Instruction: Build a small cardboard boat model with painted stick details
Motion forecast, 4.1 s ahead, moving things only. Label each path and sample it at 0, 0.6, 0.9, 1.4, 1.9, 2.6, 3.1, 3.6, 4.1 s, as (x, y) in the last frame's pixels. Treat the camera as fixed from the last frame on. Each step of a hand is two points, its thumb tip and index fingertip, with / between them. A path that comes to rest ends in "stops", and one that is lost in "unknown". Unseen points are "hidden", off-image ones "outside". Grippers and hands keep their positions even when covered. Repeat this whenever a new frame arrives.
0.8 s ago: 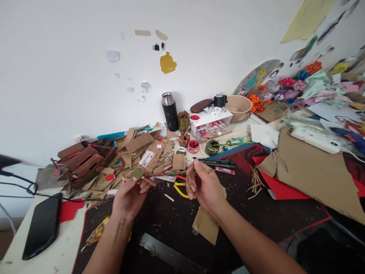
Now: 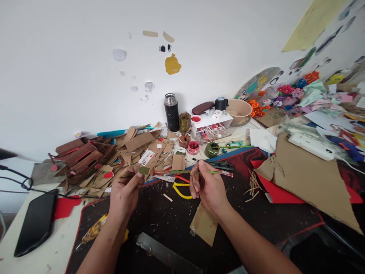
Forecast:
small green cardboard paddle with brown stick handle: (144, 171) (145, 171) (144, 169) (145, 170) (147, 170) (150, 177) (150, 180) (150, 186) (138, 181)
left hand: (142, 172)/(138, 173) (144, 172)/(138, 174) (143, 171)/(137, 174) (144, 171)/(138, 174) (145, 172)/(139, 174) (148, 180)/(144, 182) (143, 182)/(143, 184) (146, 188)/(143, 188) (136, 183)/(130, 180)

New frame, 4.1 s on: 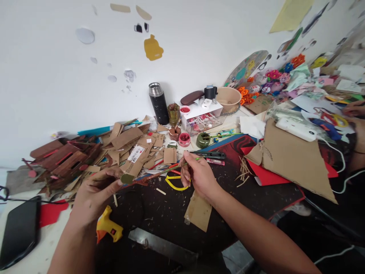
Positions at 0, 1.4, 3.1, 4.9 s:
small green cardboard paddle with brown stick handle: (127, 179) (131, 172) hidden (123, 167)
left hand: (123, 181)/(117, 179) (131, 174)/(125, 173) unknown
right hand: (184, 150)/(181, 165) (174, 158)/(169, 176) (176, 157)/(173, 174) (175, 157)/(171, 173)

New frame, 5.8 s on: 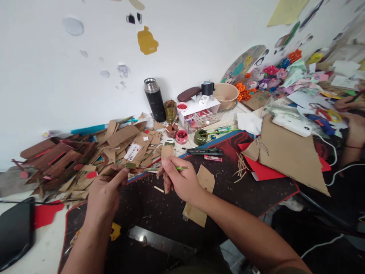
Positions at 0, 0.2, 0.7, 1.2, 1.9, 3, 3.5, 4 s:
thin green-handled paintbrush: (159, 169) (159, 169) (165, 170) (165, 169) (164, 169) (194, 156) (198, 126) (188, 120)
small green cardboard paddle with brown stick handle: (130, 166) (130, 166) hidden hidden (100, 176) (108, 171) (114, 172) (118, 172)
left hand: (129, 167)/(125, 170) (129, 166)/(126, 170) (103, 164)/(94, 175) (86, 180)/(86, 177) (101, 182)/(100, 181) (107, 172)/(101, 179) (112, 173)/(106, 183) (115, 172)/(112, 183)
right hand: (163, 159)/(159, 174) (165, 158)/(160, 174) (171, 160)/(167, 175) (170, 156)/(167, 173) (166, 154)/(162, 173) (189, 144)/(185, 161) (193, 112)/(191, 127) (182, 111)/(185, 125)

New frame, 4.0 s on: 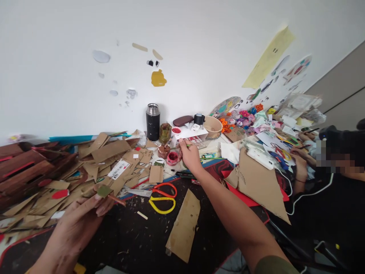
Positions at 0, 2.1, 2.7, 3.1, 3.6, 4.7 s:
thin green-handled paintbrush: (182, 145) (203, 194) (201, 194) (201, 195) (200, 195) (197, 195)
small green cardboard paddle with brown stick handle: (106, 193) (99, 166) (116, 158) (114, 159) (111, 162) (123, 164)
left hand: (104, 193)/(94, 206) (119, 164)/(114, 167) (130, 158)/(126, 160) (127, 157)/(125, 159) (124, 161)/(120, 164) unknown
right hand: (179, 137)/(179, 149) (202, 187)/(195, 192) (199, 187)/(193, 194) (198, 187)/(193, 195) stops

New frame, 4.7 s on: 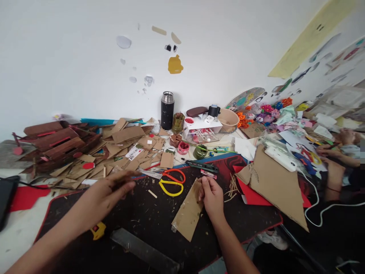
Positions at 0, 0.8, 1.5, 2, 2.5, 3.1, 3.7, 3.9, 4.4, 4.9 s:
thin green-handled paintbrush: (205, 183) (182, 198) (181, 180) (167, 179) (169, 177) (195, 158) (196, 148) (194, 144) (201, 143) (201, 144)
short wooden stick: (152, 194) (153, 194) (152, 183) (154, 178) (156, 178) (155, 177) (159, 184) (160, 185) (161, 188) (160, 184)
right hand: (203, 176)/(199, 184) (179, 190)/(176, 200) (178, 173)/(176, 180) (157, 174)/(158, 179) (159, 170)/(162, 177) (194, 149)/(192, 155) (194, 137)/(193, 148) (193, 135)/(190, 144) (201, 135)/(195, 145) (200, 139)/(194, 145)

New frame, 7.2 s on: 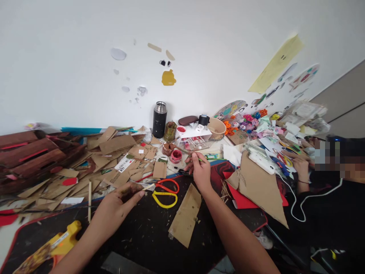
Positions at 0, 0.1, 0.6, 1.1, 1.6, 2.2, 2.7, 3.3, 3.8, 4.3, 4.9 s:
thin green-handled paintbrush: (190, 155) (189, 155) (190, 155) (190, 155) (191, 159) (175, 176) (176, 176) (174, 176) (173, 176) (172, 176) (169, 177)
short wooden stick: (149, 188) (149, 188) (149, 188) (149, 188) (145, 184) (139, 180) (140, 180) (139, 180) (138, 180) stops
left hand: (146, 190)/(142, 196) (146, 190)/(143, 195) (145, 191)/(143, 195) (145, 190)/(142, 195) (140, 187)/(139, 191) (132, 184)/(132, 186) (134, 183)/(133, 187) (134, 181)/(133, 188) (133, 181)/(132, 188) (134, 179)/(130, 192) (133, 178)/(127, 195)
right hand: (193, 152)/(189, 156) (192, 153)/(188, 157) (193, 154)/(189, 159) (194, 154)/(189, 158) (196, 154)/(191, 159) (181, 168)/(173, 177) (186, 166)/(178, 174) (184, 167)/(176, 176) (185, 167)/(177, 176) (185, 167)/(176, 175) (182, 168)/(174, 177)

